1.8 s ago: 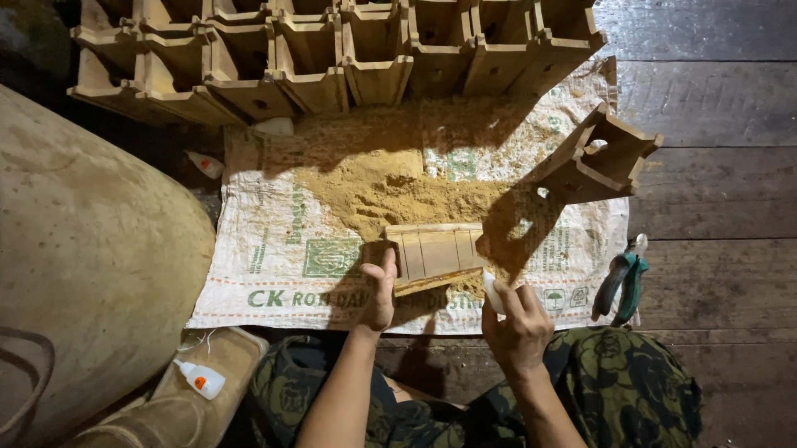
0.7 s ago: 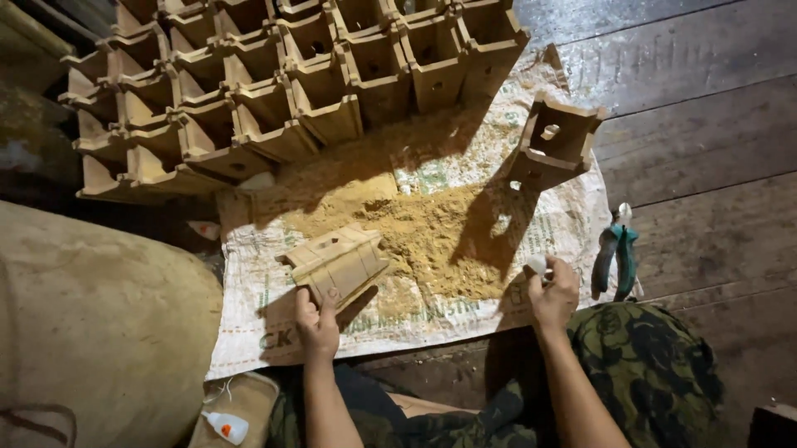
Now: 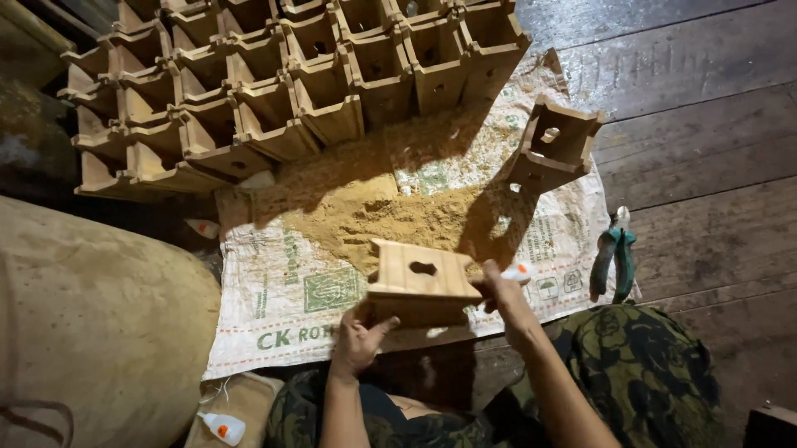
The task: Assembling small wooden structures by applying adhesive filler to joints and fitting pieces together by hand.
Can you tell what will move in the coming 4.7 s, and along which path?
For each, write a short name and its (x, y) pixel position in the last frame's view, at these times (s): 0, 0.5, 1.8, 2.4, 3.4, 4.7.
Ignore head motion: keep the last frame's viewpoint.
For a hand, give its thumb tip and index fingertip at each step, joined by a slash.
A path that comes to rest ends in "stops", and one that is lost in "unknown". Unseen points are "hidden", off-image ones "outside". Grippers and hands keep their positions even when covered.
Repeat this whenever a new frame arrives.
small wooden box with keyhole cutout: (421, 283) (407, 300) (386, 278) (383, 279) (413, 292) (415, 289)
small white glue bottle: (517, 274) (517, 274) (539, 248) (529, 247) stops
left hand: (396, 321)/(383, 295) (330, 299)/(372, 287) (368, 310)/(361, 295) (366, 294)/(343, 296) (388, 313)/(388, 321) (399, 309)/(367, 336)
right hand: (492, 270)/(475, 287) (442, 322)/(437, 308) (537, 255)/(555, 241) (530, 259)/(540, 252) (451, 281)/(459, 271) (459, 278)/(465, 267)

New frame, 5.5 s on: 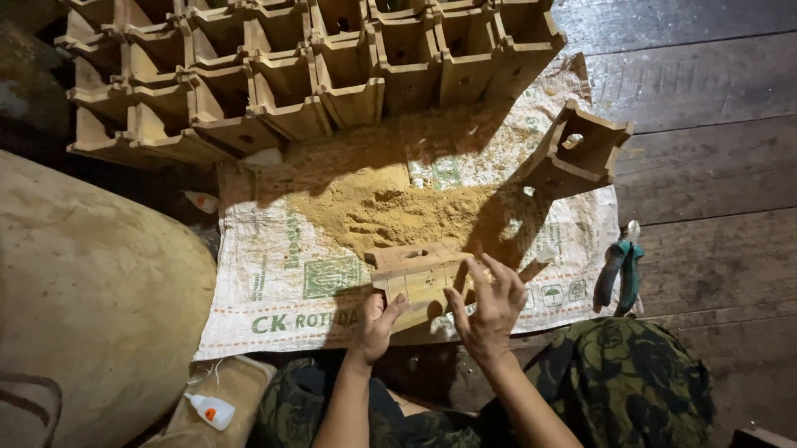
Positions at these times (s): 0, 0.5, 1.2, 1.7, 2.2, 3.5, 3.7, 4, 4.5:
small wooden box with keyhole cutout: (418, 283) (423, 283) (426, 283) (409, 269) (422, 277) (437, 279) (436, 278) (432, 278) (418, 270)
left hand: (401, 301)/(402, 307) (402, 299)/(397, 319) (410, 299)/(403, 293) (377, 290)/(387, 288) (413, 312)/(398, 284) (423, 312)/(429, 284) (408, 306)/(424, 275) (422, 317)/(413, 275) (424, 301)/(396, 270)
right hand: (446, 285)/(469, 259) (444, 288)/(450, 269) (418, 299)/(426, 277) (482, 275)/(486, 268) (486, 266)/(493, 271) (405, 308)/(403, 278) (399, 310)/(396, 278) (423, 300)/(416, 281) (480, 293)/(479, 292)

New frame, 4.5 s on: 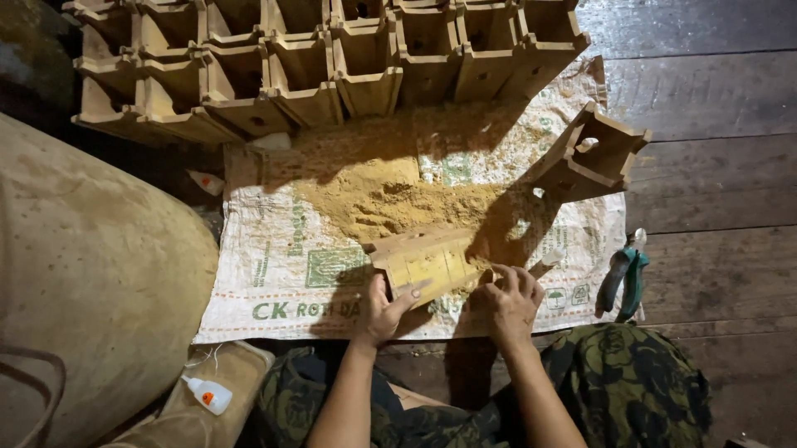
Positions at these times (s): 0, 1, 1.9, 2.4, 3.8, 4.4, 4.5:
small wooden box with keyhole cutout: (425, 266) (441, 277) (443, 278) (433, 275) (427, 268) stops
left hand: (430, 298)/(402, 265) (427, 295)/(420, 298) (421, 314)/(424, 288) (419, 311)/(403, 300) (421, 300)/(401, 320) (415, 308)/(402, 304) (418, 304)/(402, 311)
right hand: (484, 293)/(484, 292) (397, 295)/(398, 275) (403, 302)/(398, 278) (428, 295)/(426, 271) (449, 278)/(457, 261) (464, 271)/(471, 254) (464, 271)/(472, 256)

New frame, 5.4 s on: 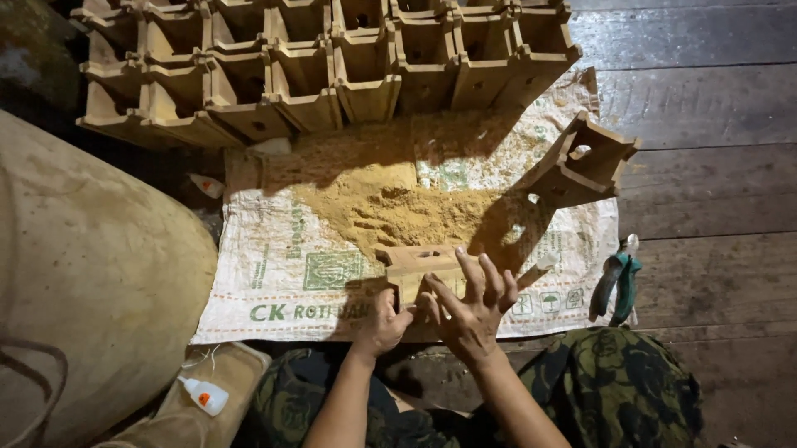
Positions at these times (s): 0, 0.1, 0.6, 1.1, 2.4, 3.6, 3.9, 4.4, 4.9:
left hand: (412, 312)/(397, 312) (412, 314)/(397, 302) (403, 311)/(398, 301) (400, 296)/(400, 298) (413, 302)/(393, 302) (410, 302)/(393, 302) (415, 304)/(394, 298) (414, 302)/(391, 284) (410, 307)/(393, 295)
right hand: (428, 291)/(431, 278) (423, 290)/(428, 278) (407, 297)/(405, 276) (394, 297)/(396, 270) (460, 274)/(465, 260) (413, 297)/(426, 260) (446, 281)/(448, 264) (461, 277)/(466, 254) (415, 293)/(416, 279)

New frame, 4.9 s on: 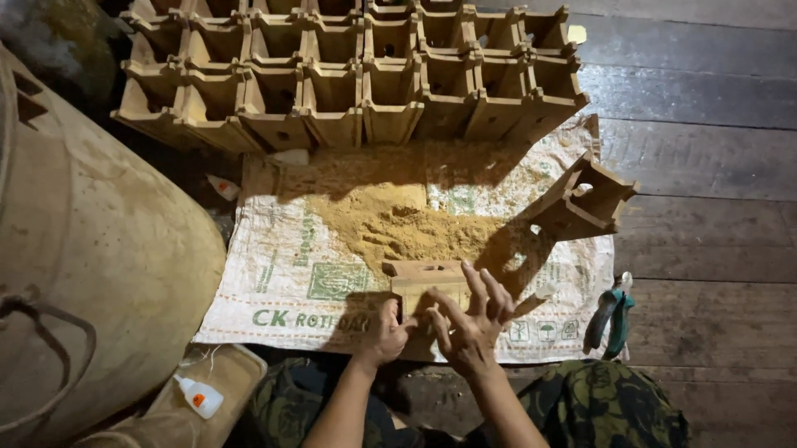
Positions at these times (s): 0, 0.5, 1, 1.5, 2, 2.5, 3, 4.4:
small white glue bottle: (544, 291) (544, 291) (544, 291) (535, 283) (439, 303) (421, 307) (414, 307) (411, 307)
left hand: (414, 322)/(397, 310) (411, 315)/(414, 313) (431, 318)/(420, 312) (445, 314)/(417, 302) (420, 319)/(415, 316) (425, 316)/(430, 314) (419, 322)/(416, 300) (423, 316)/(418, 315)
right hand: (429, 306)/(431, 293) (411, 321)/(409, 302) (545, 303)/(581, 288) (528, 292)/(542, 288) (440, 317)/(450, 299) (422, 318)/(430, 300) (418, 318)/(424, 300) (416, 319)/(420, 303)

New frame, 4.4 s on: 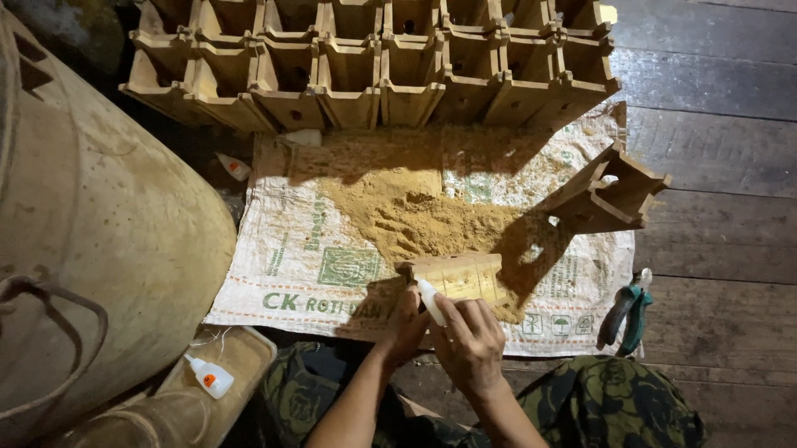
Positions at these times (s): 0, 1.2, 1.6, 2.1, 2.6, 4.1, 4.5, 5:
small white glue bottle: (432, 301) (437, 300) (443, 299) (452, 300) (453, 300) (479, 298) (485, 297) (498, 295)
left hand: (439, 308)/(432, 306) (437, 307)/(414, 284) (438, 309)/(418, 283) (442, 307)/(437, 299) (441, 307)/(437, 297) (443, 311)/(415, 287) (444, 311)/(427, 299) (443, 311)/(414, 292)
right hand: (433, 311)/(438, 296) (435, 312)/(443, 296) (441, 310)/(450, 296) (450, 309)/(459, 296) (452, 308)/(459, 294) (475, 300)/(485, 291) (482, 300)/(490, 291) (494, 296)/(504, 288)

